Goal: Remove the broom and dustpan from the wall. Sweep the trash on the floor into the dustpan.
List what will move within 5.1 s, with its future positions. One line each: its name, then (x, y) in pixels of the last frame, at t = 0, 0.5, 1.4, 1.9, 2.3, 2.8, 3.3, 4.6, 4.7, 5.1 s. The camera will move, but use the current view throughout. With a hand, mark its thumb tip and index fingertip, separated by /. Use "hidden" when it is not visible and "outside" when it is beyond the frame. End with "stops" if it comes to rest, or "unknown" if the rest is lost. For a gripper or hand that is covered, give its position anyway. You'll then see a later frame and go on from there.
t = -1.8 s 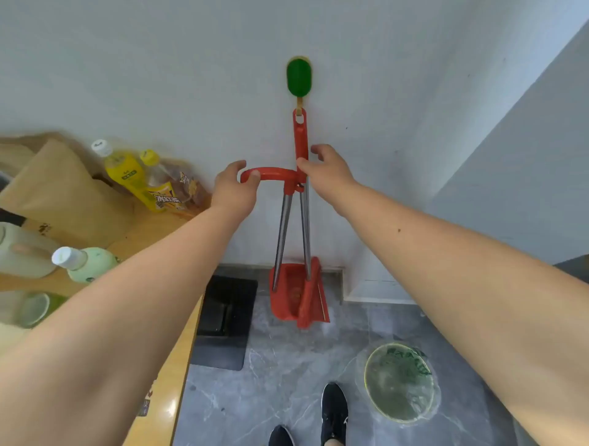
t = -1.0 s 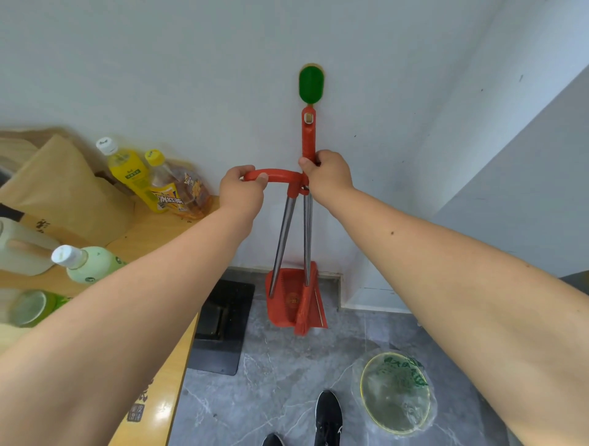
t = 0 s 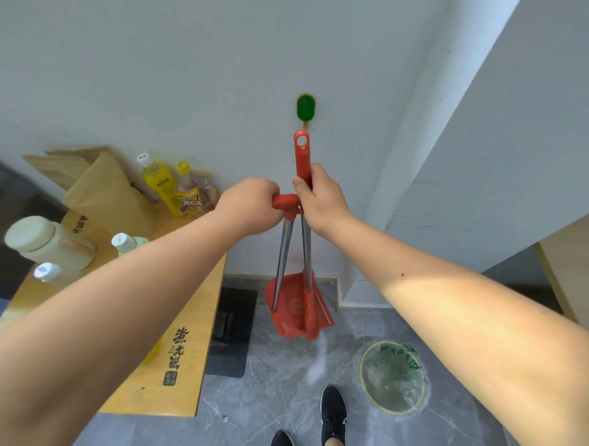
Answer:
red broom: (306, 246) (319, 296) (346, 316) (333, 371) (370, 445) outside outside outside outside outside
red long-handled dustpan: (288, 296) (289, 364) (275, 397) (263, 416) outside outside outside hidden hidden hidden
left hand: (283, 204)/(268, 210) (309, 239)/(283, 240) (287, 270)/(250, 275) (276, 324)/(236, 329) (284, 416)/(239, 425) outside outside unknown
right hand: (299, 176)/(301, 181) (299, 182)/(311, 202) (339, 219)/(362, 257) (379, 336)/(349, 335) (380, 419)/(380, 425) outside outside unknown

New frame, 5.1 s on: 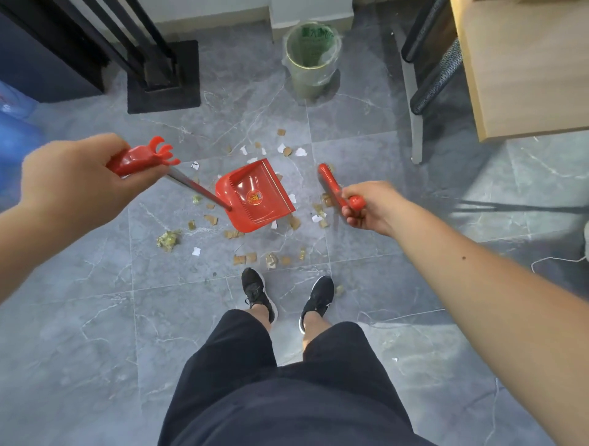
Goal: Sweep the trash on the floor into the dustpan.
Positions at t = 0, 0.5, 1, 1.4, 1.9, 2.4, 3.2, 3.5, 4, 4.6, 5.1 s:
red broom: (337, 191) (350, 202) (345, 210) (335, 245) (305, 220) (265, 215) (300, 146) (293, 140) (248, 152) (245, 101) (197, 187)
red long-handled dustpan: (248, 195) (266, 211) (237, 213) (215, 216) (206, 217) (192, 210) (191, 170) (207, 145) (183, 143) (146, 147) (95, 191)
pile of paper and cardboard scraps: (258, 221) (258, 221) (258, 221) (258, 221) (258, 221) (258, 221) (258, 221) (258, 221) (258, 221) (258, 221) (197, 214)
left hand: (166, 165)/(118, 176) (214, 165)/(169, 165) (179, 170)/(139, 166) (170, 185)/(133, 182) (162, 194)/(126, 194) (152, 192)/(111, 192) (153, 161)/(114, 166) (182, 139)/(142, 143) (157, 140)/(121, 147) (113, 145)/(79, 163) (58, 188)/(22, 208)
right hand: (343, 199)/(342, 197) (356, 205)/(353, 201) (351, 214)/(351, 214) (338, 264)/(337, 264) (294, 246)/(294, 236) (255, 246)/(255, 236) (298, 169)/(298, 156) (289, 168)/(288, 158) (258, 178)/(256, 172) (251, 129)/(247, 121) (224, 211)/(219, 212)

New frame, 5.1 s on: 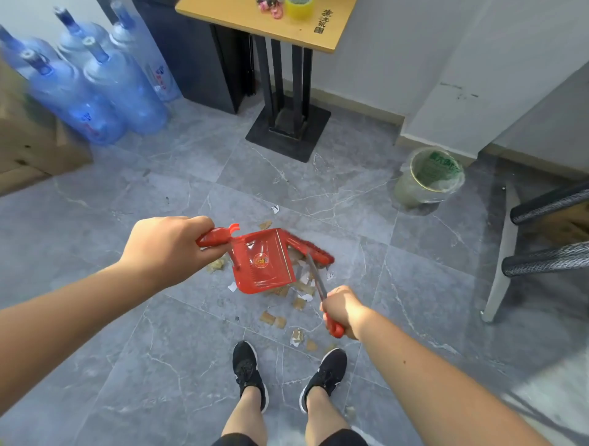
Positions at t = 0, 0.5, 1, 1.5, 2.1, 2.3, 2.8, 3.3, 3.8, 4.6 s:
red broom: (315, 274) (280, 279) (243, 221) (251, 273) (232, 277) (204, 275) (122, 276) (158, 287) (223, 307) (334, 364)
red long-handled dustpan: (257, 260) (196, 270) (156, 251) (150, 272) (119, 294) (80, 294) (5, 334) (42, 322) (101, 310) (222, 361)
pile of paper and cardboard scraps: (294, 292) (271, 295) (251, 286) (251, 289) (239, 291) (239, 291) (239, 291) (239, 291) (260, 288) (323, 311)
left hand: (231, 244)/(191, 245) (153, 248)/(115, 252) (109, 242)/(80, 250) (105, 261)/(64, 268) (26, 287)/outside outside outside outside (37, 290)/outside (152, 315)/(100, 331)
right hand: (330, 313)/(325, 312) (295, 316)/(289, 314) (254, 248)/(254, 244) (285, 312)/(281, 310) (265, 313)/(259, 314) (236, 310)/(227, 309) (149, 300)/(143, 305) (178, 304)/(173, 305) (256, 332)/(250, 335) (371, 404)/(362, 408)

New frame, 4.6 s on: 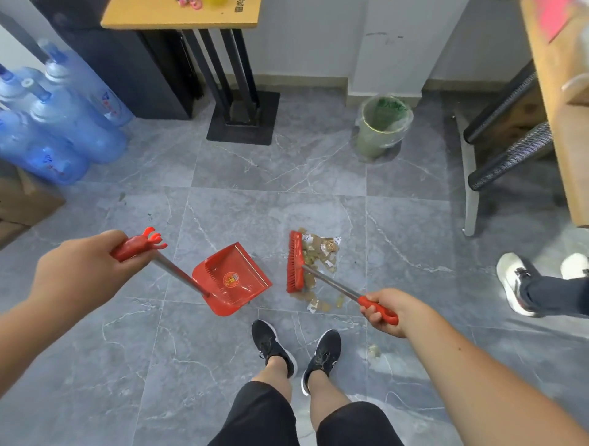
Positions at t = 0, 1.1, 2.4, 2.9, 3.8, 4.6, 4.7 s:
red broom: (329, 280) (228, 323) (347, 383) outside (360, 363) (322, 264) (330, 263)
red long-handled dustpan: (225, 280) (103, 311) (253, 337) (336, 405) (300, 357) (231, 263) (228, 258)
left hand: (155, 252)/(116, 270) (36, 285)/outside (214, 283)/(173, 285) (301, 338)/(264, 337) (230, 322)/(191, 327) (171, 243)/(134, 250) (169, 241)/(130, 248)
right hand: (368, 300)/(362, 306) (258, 335)/(255, 344) (353, 430)/(351, 420) outside (329, 391)/(328, 376) (304, 309)/(303, 297) (314, 309)/(313, 298)

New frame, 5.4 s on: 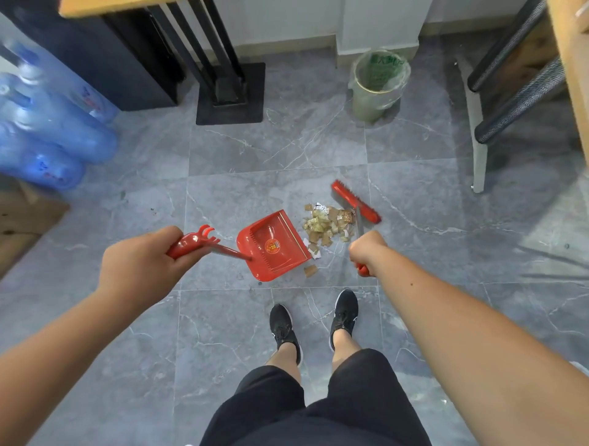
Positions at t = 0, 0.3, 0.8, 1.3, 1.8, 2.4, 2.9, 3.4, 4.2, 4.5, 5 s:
red broom: (359, 221) (353, 238) (356, 227) (328, 207) (334, 224) (288, 241) (293, 282) (323, 272) (326, 250) (320, 233) (317, 220)
red long-handled dustpan: (268, 246) (285, 245) (273, 252) (259, 248) (255, 259) (241, 280) (225, 316) (236, 289) (248, 289) (252, 276) (248, 258)
pile of paper and cardboard scraps: (325, 226) (324, 228) (322, 227) (322, 227) (318, 229) (314, 236) (314, 236) (314, 236) (317, 229) stops
left hand: (209, 251)/(169, 261) (212, 256)/(173, 270) (201, 259)/(163, 278) (194, 271)/(158, 299) (191, 275)/(152, 303) (173, 301)/(134, 330) (160, 322)/(121, 352) (175, 307)/(130, 340) (194, 288)/(157, 309) (206, 267)/(174, 288) (213, 250)/(186, 262)
right hand: (360, 257)/(356, 249) (353, 280)/(350, 273) (358, 271)/(354, 263) (355, 239)/(354, 240) (377, 253)/(375, 254) (335, 273)/(325, 268) (324, 280)/(319, 279) (355, 263)/(355, 263) (358, 246)/(355, 246) (356, 228)/(353, 230) (349, 227)/(346, 226)

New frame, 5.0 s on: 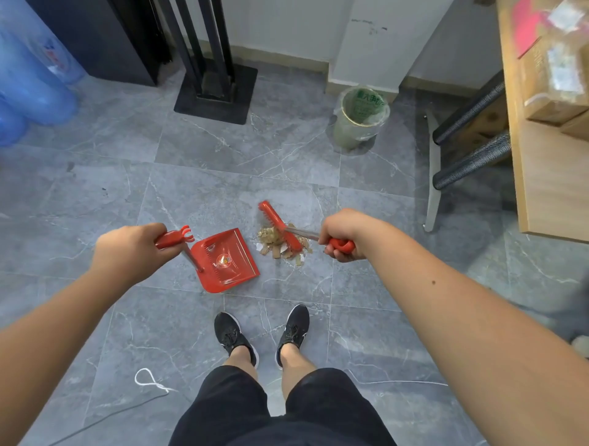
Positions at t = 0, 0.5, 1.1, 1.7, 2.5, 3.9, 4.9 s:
red broom: (299, 233) (298, 231) (294, 244) (263, 248) (224, 254) (211, 247) (203, 252)
red long-handled dustpan: (220, 260) (205, 250) (198, 240) (192, 238) (181, 239) (175, 240) (155, 245)
pile of paper and cardboard scraps: (280, 243) (280, 243) (280, 243) (266, 238) (235, 241) (224, 243) (210, 248)
left hand: (183, 246)/(151, 255) (170, 234)/(138, 236) (174, 217)/(143, 214) (183, 210)/(150, 209) (182, 213)/(153, 211) (162, 208)/(141, 213) (131, 226)/(98, 228)
right hand: (328, 245)/(326, 243) (313, 260)/(310, 255) (295, 269)/(294, 260) (251, 283)/(255, 269) (212, 291)/(219, 281) (208, 287)/(211, 278) (198, 297)/(196, 287)

